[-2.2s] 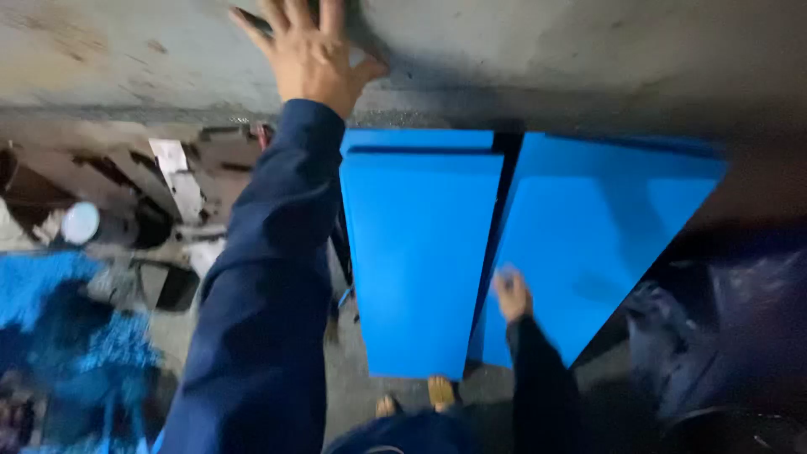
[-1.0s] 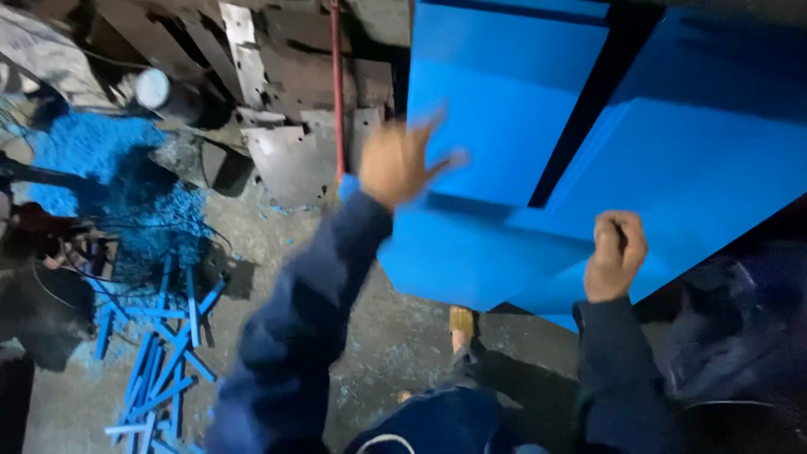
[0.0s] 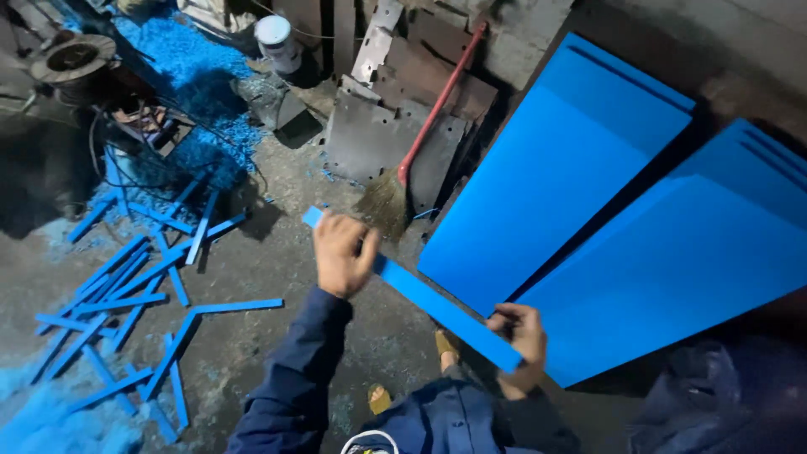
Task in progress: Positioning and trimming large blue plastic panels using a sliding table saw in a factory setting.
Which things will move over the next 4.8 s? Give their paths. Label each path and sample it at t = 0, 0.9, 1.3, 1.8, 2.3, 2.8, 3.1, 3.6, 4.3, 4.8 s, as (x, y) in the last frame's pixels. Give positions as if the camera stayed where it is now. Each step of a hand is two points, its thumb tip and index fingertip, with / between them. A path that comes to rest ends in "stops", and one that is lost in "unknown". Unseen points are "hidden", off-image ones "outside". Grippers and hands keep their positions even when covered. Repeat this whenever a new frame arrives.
large blue plastic panel: (414, 290) (385, 333) (387, 335) (350, 292) (198, 298) outside outside outside outside outside
left hand: (376, 235)/(367, 237) (226, 289)/(206, 300) (214, 332)/(197, 361) (186, 404)/(195, 429) outside outside outside outside outside outside
right hand: (506, 319)/(503, 305) (486, 340)/(489, 351) unknown

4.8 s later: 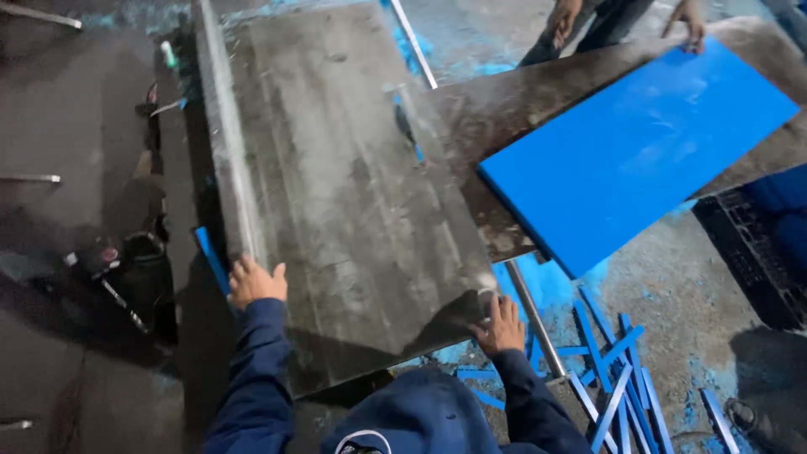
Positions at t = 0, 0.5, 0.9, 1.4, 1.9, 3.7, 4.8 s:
left hand: (281, 263)/(238, 253) (260, 262)/(234, 266) (267, 258)/(240, 263) stops
right hand: (473, 329)/(497, 297) (451, 310)/(486, 284) (455, 302)/(494, 280) (452, 302)/(491, 281) (448, 304)/(488, 282) (454, 317)/(490, 292) (448, 303)/(491, 280)

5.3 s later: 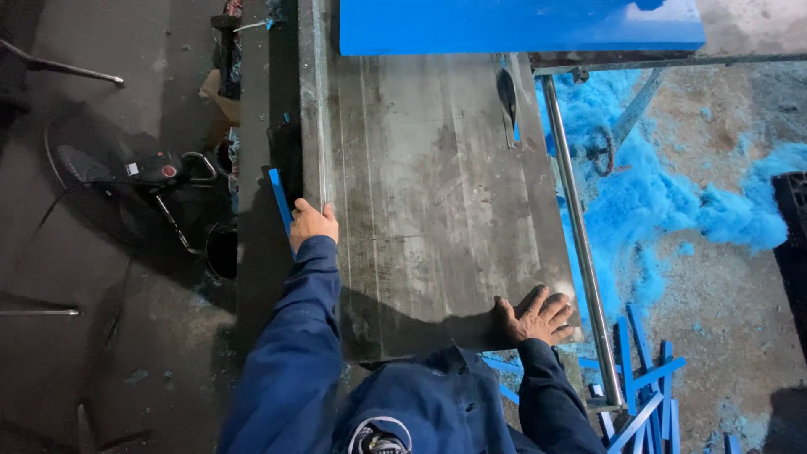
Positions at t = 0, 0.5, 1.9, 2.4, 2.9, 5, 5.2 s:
large blue plastic panel: (520, 25) (520, 25) (520, 25) hidden hidden hidden outside
left hand: (329, 205)/(302, 206) (328, 202)/(300, 203) (296, 177)/(271, 171) (325, 160)/(306, 147) (332, 178)/(317, 165) (272, 241)/(227, 241) (260, 233)/(216, 234)
right hand: (500, 301)/(547, 288) (499, 299)/(546, 286) (440, 252)/(453, 201) unknown

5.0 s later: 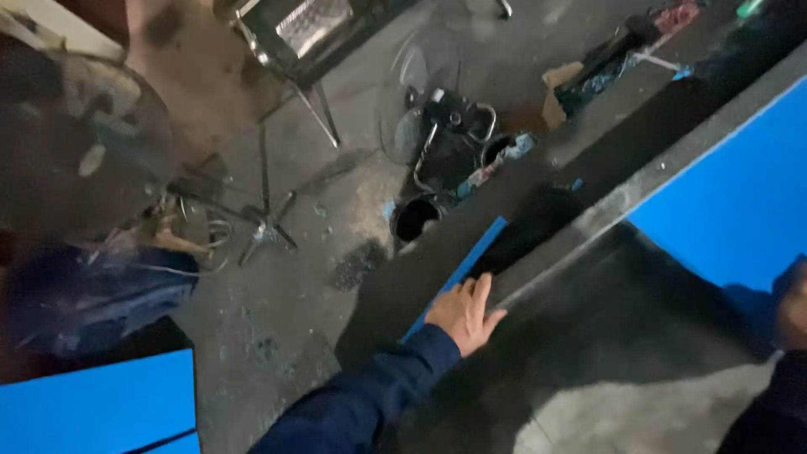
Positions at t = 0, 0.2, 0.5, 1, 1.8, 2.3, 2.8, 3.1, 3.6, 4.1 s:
large blue plastic panel: hidden (763, 185) outside outside outside outside outside outside outside outside
left hand: (500, 313)/(484, 272) (505, 301)/(488, 262) (525, 317)/(519, 277) (509, 331)/(515, 292) (525, 336)/(531, 294) (541, 335)/(547, 290) (553, 330)/(555, 284) (561, 331)/(561, 285) (554, 333)/(553, 285) (516, 342)/(511, 293)

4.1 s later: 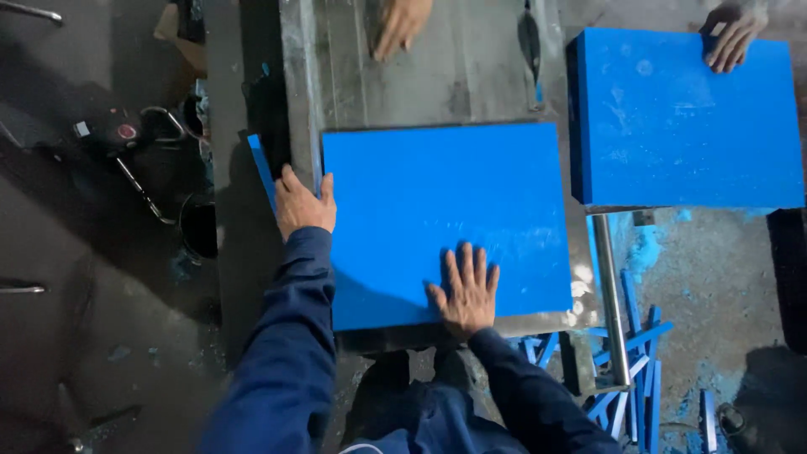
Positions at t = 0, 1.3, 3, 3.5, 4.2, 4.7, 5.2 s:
large blue plastic panel: (446, 224) (614, 417) hidden hidden outside stops
left hand: (329, 176)/(284, 166) (415, 399)/(370, 389) (261, 262)/(231, 245) (265, 260)/(210, 244) (371, 277)/(349, 249) (375, 273)/(365, 243) (372, 270)/(359, 242)
right hand: (429, 286)/(449, 250) (604, 395)/(621, 385) unknown

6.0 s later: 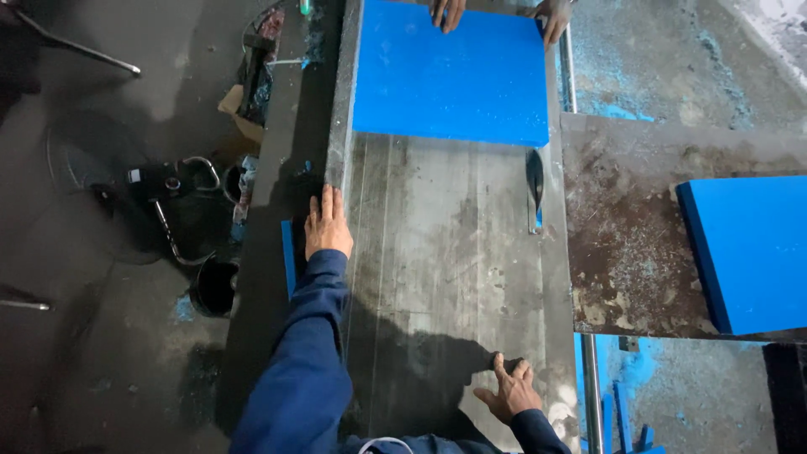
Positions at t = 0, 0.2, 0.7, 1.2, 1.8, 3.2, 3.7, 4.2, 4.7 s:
short blue plastic panel: (450, 76) (450, 76) (450, 76) (450, 76) (465, 75) (450, 90) (450, 103) (438, 106) (444, 121)
left hand: (340, 219)/(336, 189) (340, 217)/(334, 187) (344, 209)/(334, 180) (332, 201)/(321, 171) (333, 182)/(328, 153) (339, 150)/(332, 122) (349, 137)/(341, 107) (344, 127)/(332, 98) (340, 125)/(327, 93)
right hand: (476, 393)/(501, 354) (480, 388)/(505, 347) (483, 376)/(508, 336) (428, 161)/(448, 134) (440, 90)/(461, 75) (427, 120)/(447, 102) (431, 128)/(449, 108) (426, 134)/(443, 109) (423, 158)/(441, 132)

